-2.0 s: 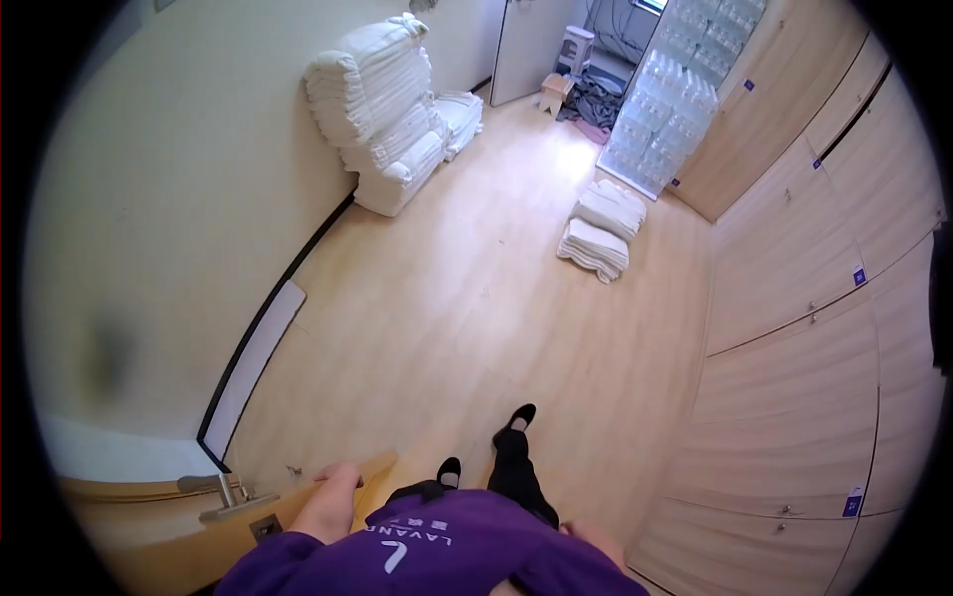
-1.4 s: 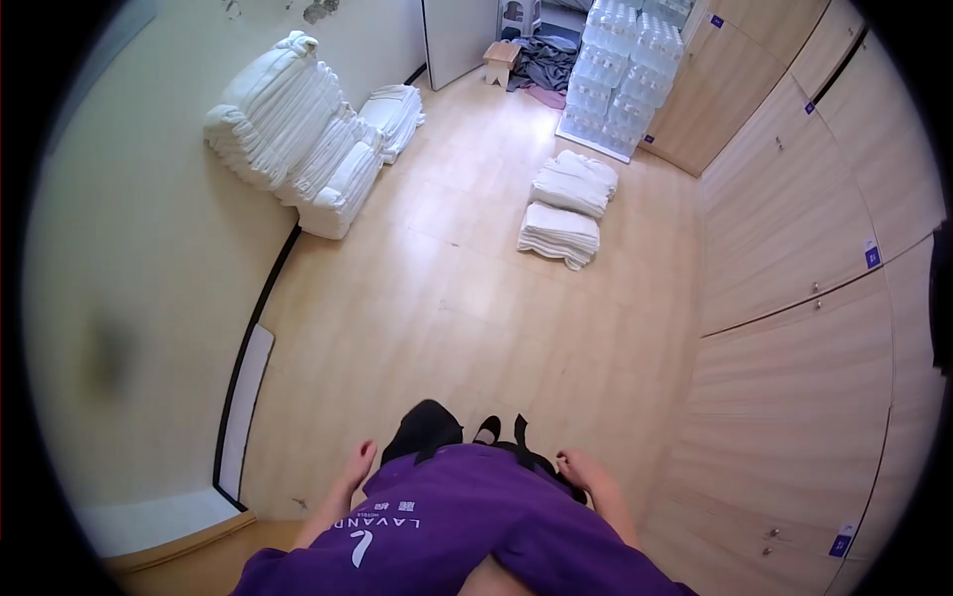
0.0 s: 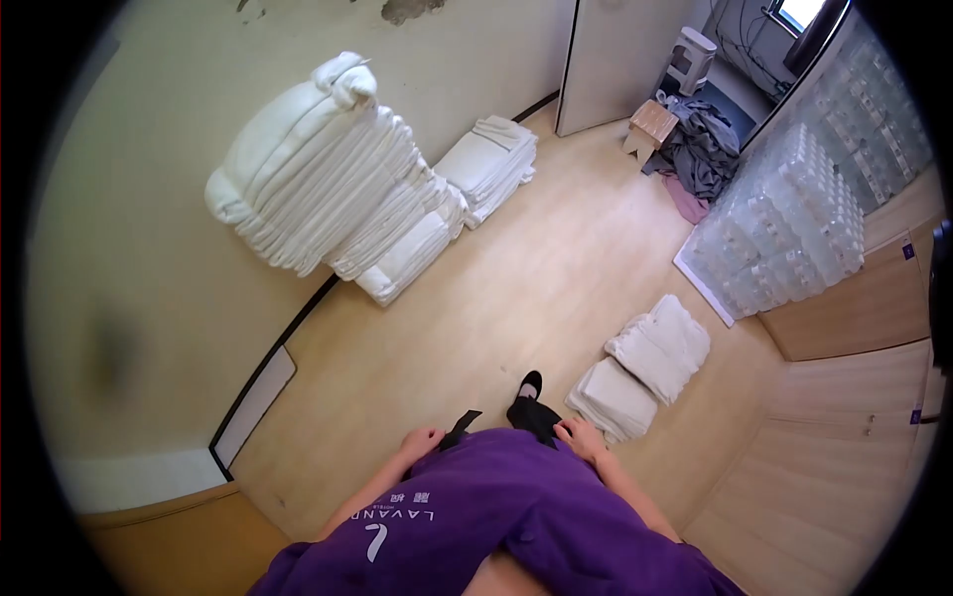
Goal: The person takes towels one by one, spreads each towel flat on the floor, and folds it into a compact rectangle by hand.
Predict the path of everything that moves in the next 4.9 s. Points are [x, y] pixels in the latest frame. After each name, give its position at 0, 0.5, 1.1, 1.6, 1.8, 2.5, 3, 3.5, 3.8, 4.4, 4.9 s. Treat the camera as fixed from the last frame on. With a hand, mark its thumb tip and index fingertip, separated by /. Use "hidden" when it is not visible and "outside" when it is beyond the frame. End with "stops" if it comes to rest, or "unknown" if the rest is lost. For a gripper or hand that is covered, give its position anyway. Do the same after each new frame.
white towel with green stripe: [485, 152] [485, 152] [485, 152] [485, 152] [485, 152] [485, 159] [485, 138] [538, 197] [604, 182] [651, 123] [651, 123]
left hand: [442, 431]/[437, 440] [469, 330]/[465, 345] [457, 228]/[458, 235] [458, 195]/[461, 200] [470, 169]/[474, 174] [464, 168]/[459, 183] [498, 116]/[491, 125] [544, 125]/[546, 136] [535, 130]/[538, 135] [508, 164]/[507, 170] [478, 187]/[472, 208]
right hand: [557, 428]/[560, 428] [586, 345]/[584, 351] [559, 214]/[558, 220] [558, 177]/[558, 183] [563, 171]/[564, 175] [560, 183]/[558, 184] [552, 140]/[545, 152] [562, 154]/[557, 162] [621, 106]/[618, 116] [612, 167]/[611, 170] [569, 176]/[572, 180]

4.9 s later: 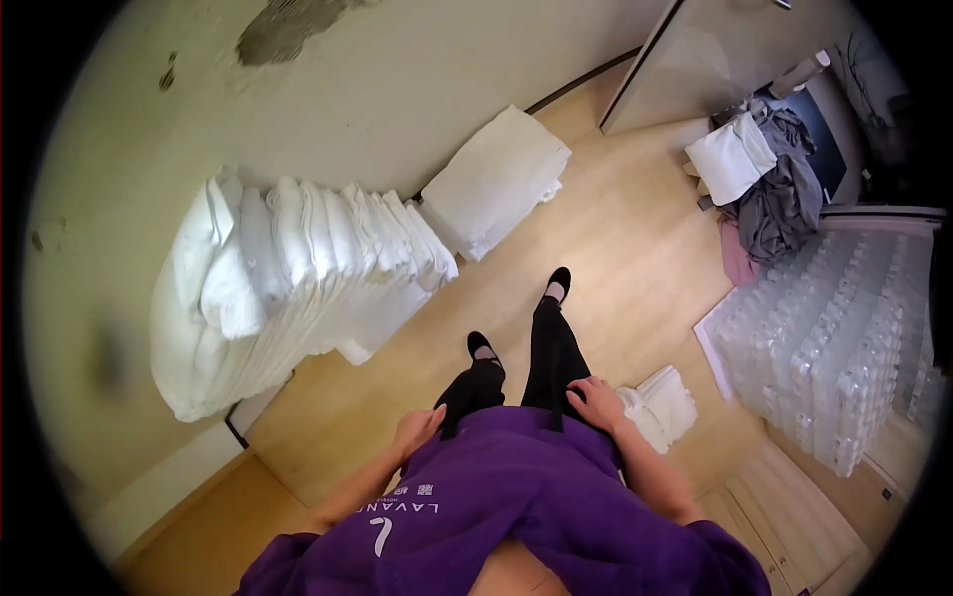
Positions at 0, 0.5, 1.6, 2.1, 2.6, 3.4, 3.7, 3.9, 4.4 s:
large white bath towel: [201, 291] [201, 291] [201, 291] [195, 309] [269, 477] [394, 430] [397, 441] stops
left hand: [441, 408]/[434, 426] [423, 458]/[419, 465] [173, 422]/[185, 413] [126, 396]/[130, 389] unknown
right hand: [569, 394]/[573, 387] [541, 445]/[554, 453] [486, 474]/[494, 471] [456, 491]/[463, 494] [470, 529]/[480, 526] [446, 581]/[458, 580] [451, 594]/[463, 595] [451, 594]/[462, 593] [459, 564]/[455, 555]

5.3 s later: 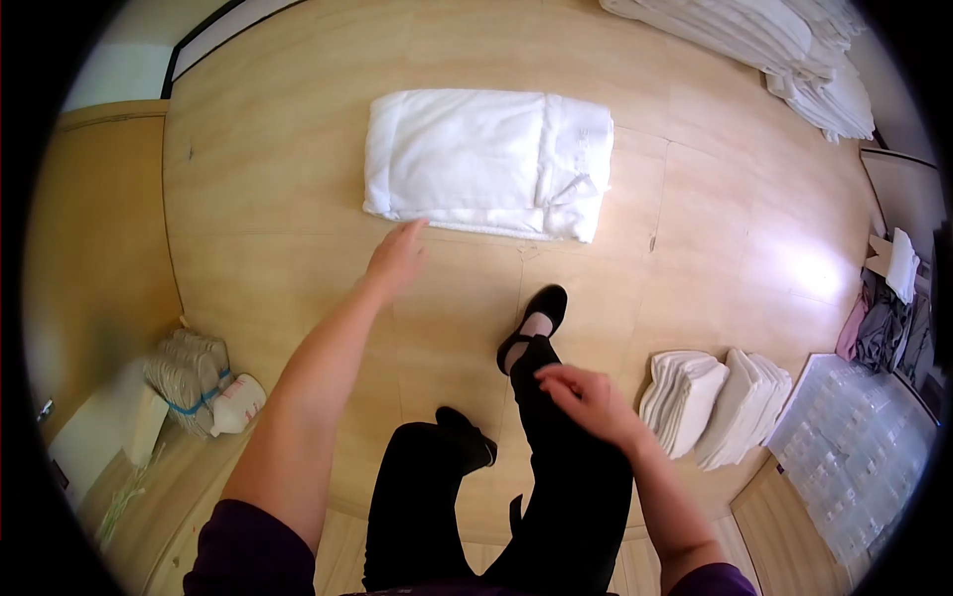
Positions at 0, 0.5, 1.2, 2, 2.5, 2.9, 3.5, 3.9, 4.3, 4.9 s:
large white bath towel: [488, 164] [498, 157] [544, 137] [513, 148] [543, 153] [549, 166] [509, 150] [520, 131] [495, 126] [454, 139]
left hand: [424, 253]/[423, 224] [487, 205]/[490, 169] [518, 140]/[508, 118] [430, 180]/[408, 155] [331, 195]/[326, 176] [315, 198]/[320, 206] [242, 87]/[248, 83] [370, 171]/[352, 143] [331, 124]/[329, 109] [298, 163]/[291, 160]
right hand: [556, 380]/[550, 369] [591, 199]/[598, 197] [583, 175]/[594, 146] [543, 201]/[559, 160] [759, 180]/[777, 163] [697, 223]/[697, 225] [735, 130]/[740, 128] [631, 191]/[647, 170] [678, 162]/[685, 155] [711, 188]/[711, 186]

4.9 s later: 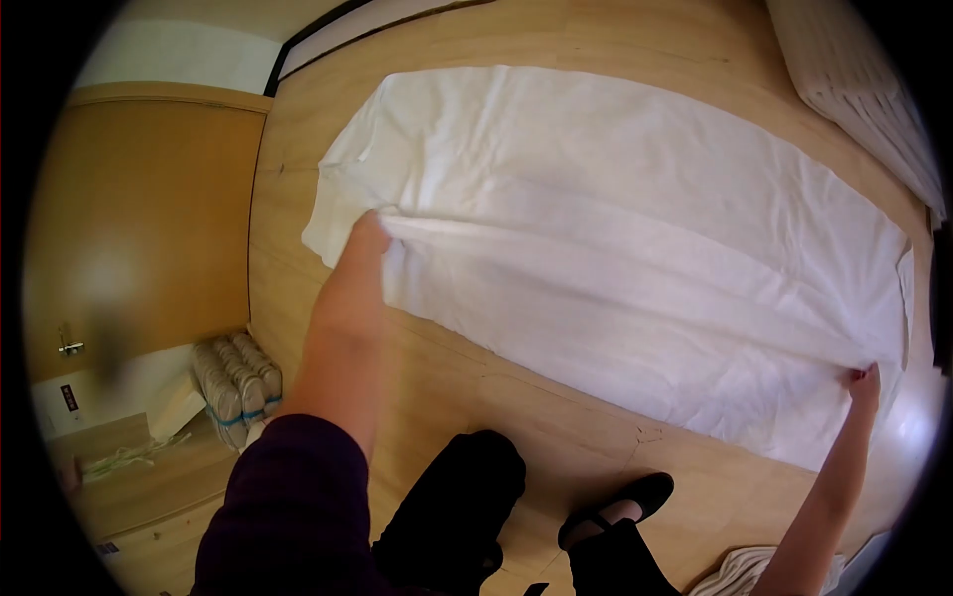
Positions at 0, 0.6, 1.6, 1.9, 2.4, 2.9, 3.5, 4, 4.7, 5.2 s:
large white bath towel: [596, 253] [593, 300] [667, 324] [694, 299] [703, 304] [718, 290] [729, 298] [738, 293] [730, 346] [686, 351]
left hand: [384, 228]/[378, 220] [269, 291]/[261, 278] [252, 276]/[240, 254] [375, 256]/[366, 223] [412, 200]/[408, 178] [650, 180]/[650, 163] [550, 225]/[544, 212] [603, 138]/[629, 107] [480, 278]/[499, 255] [478, 337]/[491, 332]
right hand: [861, 361]/[861, 358] [878, 499]/[867, 491] [877, 512]/[874, 511] [864, 448]/[870, 439] [810, 416]/[823, 393] [872, 320]/[882, 321] [866, 398]/[881, 387] [890, 334]/[898, 331] [888, 448]/[897, 440] [823, 489]/[824, 487]

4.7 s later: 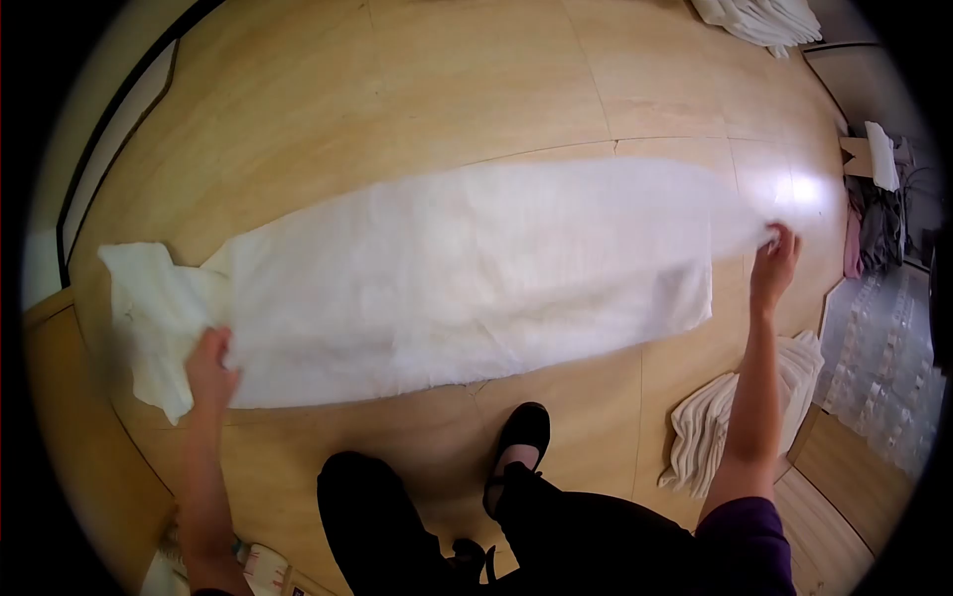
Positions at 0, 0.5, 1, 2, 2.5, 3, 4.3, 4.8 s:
large white bath towel: [432, 280] [432, 300] [428, 295] [448, 267] [419, 263] [315, 309] [397, 261] [392, 263]
left hand: [231, 361]/[226, 335] [272, 403]/[273, 394] [276, 309]/[254, 270] [306, 279]/[296, 247] [427, 325]/[438, 319] [342, 329]/[343, 312] [255, 286]/[243, 285] [264, 367]/[264, 374]
right hand: [765, 235]/[771, 223] [717, 312]/[717, 309] [690, 211]/[678, 184] [612, 243]/[624, 212] [708, 272]/[704, 270] [495, 274]/[513, 224] [438, 267]/[419, 242] [370, 254]/[357, 215]

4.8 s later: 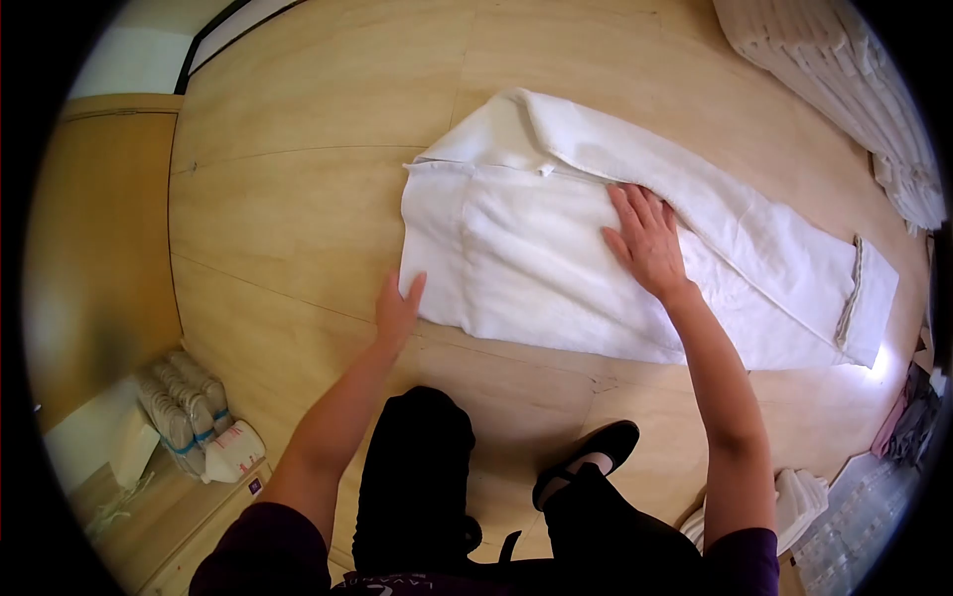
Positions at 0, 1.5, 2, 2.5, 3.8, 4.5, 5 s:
large white bath towel: [625, 246] [645, 281] [659, 289] [641, 256] [653, 277] [669, 229] [666, 221]
left hand: [415, 268]/[405, 274] [361, 246]/[387, 242] [337, 182]/[369, 156] [347, 124]/[385, 94] [380, 243]/[374, 253] [445, 172]/[448, 168] [472, 225]/[481, 190]
right hand: [614, 227]/[622, 188] [784, 316]/[762, 313] [750, 321]/[750, 313] [709, 229]/[712, 215] [776, 356]/[770, 365] [754, 300]/[786, 269] [706, 320]/[734, 276]

